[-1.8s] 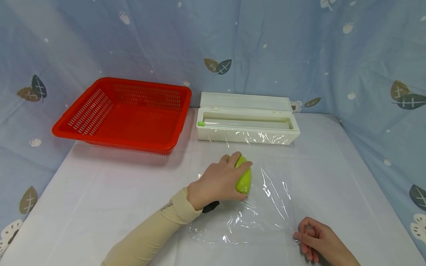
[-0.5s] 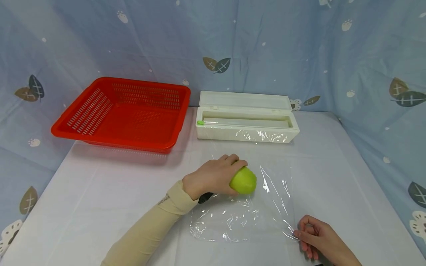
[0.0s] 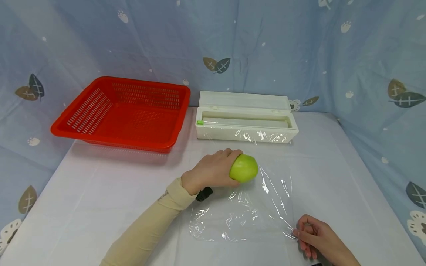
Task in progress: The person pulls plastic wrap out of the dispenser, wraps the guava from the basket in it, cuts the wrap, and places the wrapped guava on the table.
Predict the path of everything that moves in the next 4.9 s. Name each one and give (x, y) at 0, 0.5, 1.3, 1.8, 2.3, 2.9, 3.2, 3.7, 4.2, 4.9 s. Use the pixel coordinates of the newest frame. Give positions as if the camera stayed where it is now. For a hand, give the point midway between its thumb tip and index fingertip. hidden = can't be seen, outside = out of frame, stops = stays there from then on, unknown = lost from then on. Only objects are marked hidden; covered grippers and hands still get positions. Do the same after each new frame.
green guava: (243, 168) (252, 169) (251, 169) (251, 170) (253, 172) (252, 170) (252, 171) (251, 169) stops
clear plastic wrap sheet: (242, 192) (243, 192) (243, 191) (245, 191) (247, 182) (249, 166) (248, 166) stops
left hand: (239, 170) (246, 170) (248, 170) (254, 170) (255, 172) (252, 171) (252, 171) (249, 164) (250, 161) (248, 166)
right hand: (297, 235) (297, 234) (294, 234) (295, 230) (287, 185) (273, 143) (264, 141) (255, 145) (251, 147) (251, 146)

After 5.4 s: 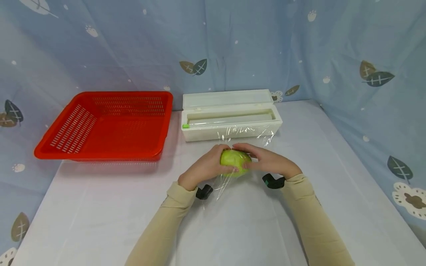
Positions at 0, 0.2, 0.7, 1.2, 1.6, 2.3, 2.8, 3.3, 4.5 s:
clear plastic wrap sheet: (233, 158) (234, 158) (232, 158) (231, 159) (229, 158) (227, 154) (227, 155) (226, 153) (230, 149)
left hand: (233, 161) (232, 160) (228, 158) (221, 166) (221, 186) (208, 158) (209, 166) (207, 150) (233, 138)
right hand: (236, 157) (236, 163) (229, 163) (229, 163) (229, 162) (229, 161) (229, 161) (229, 161) (230, 164)

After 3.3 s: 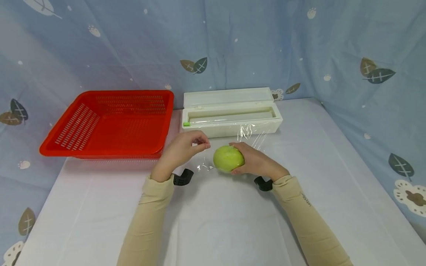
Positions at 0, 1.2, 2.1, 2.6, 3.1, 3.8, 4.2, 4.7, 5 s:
left hand: (207, 147) (232, 135) (229, 138) (227, 131) (223, 133) (230, 157) (232, 155) (234, 155) (235, 157)
right hand: (229, 159) (230, 162) (230, 156) (230, 156) (230, 158) (229, 158) (229, 157) (231, 148) (229, 149)

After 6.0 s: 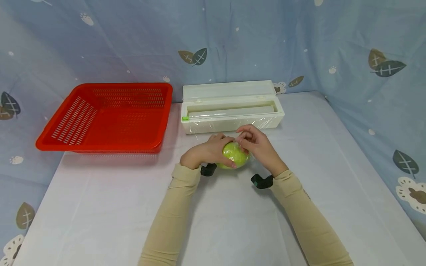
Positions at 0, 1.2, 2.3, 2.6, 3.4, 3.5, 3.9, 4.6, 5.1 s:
green guava: (233, 155) (233, 153) (226, 149) stops
left hand: (235, 154) (235, 152) (221, 138) (209, 120) (186, 115) (185, 116) (186, 120) stops
right hand: (237, 136) (239, 137) (223, 149) (224, 150) stops

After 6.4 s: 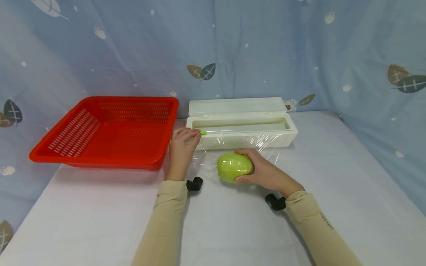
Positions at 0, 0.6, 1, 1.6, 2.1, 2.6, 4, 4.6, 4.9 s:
small green slide cutter: (203, 132) (206, 132) (206, 132) (207, 132) (209, 132) (210, 131) (217, 131) (221, 131) (222, 131)
left hand: (198, 132) (200, 132) (198, 131) (201, 132) (204, 134) (203, 134) (208, 134) (212, 134) (213, 134)

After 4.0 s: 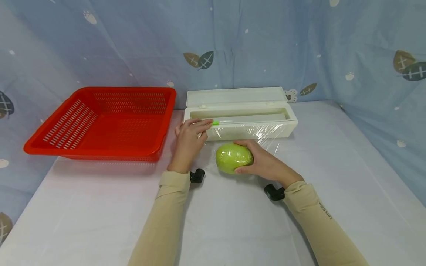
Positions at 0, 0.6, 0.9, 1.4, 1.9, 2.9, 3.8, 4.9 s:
small green slide cutter: (216, 123) (220, 123) (220, 123) (223, 123) (225, 123) (227, 122) (231, 122) (235, 122)
left hand: (206, 126) (211, 126) (212, 126) (215, 127) (217, 127) (221, 128) (224, 130) (227, 128)

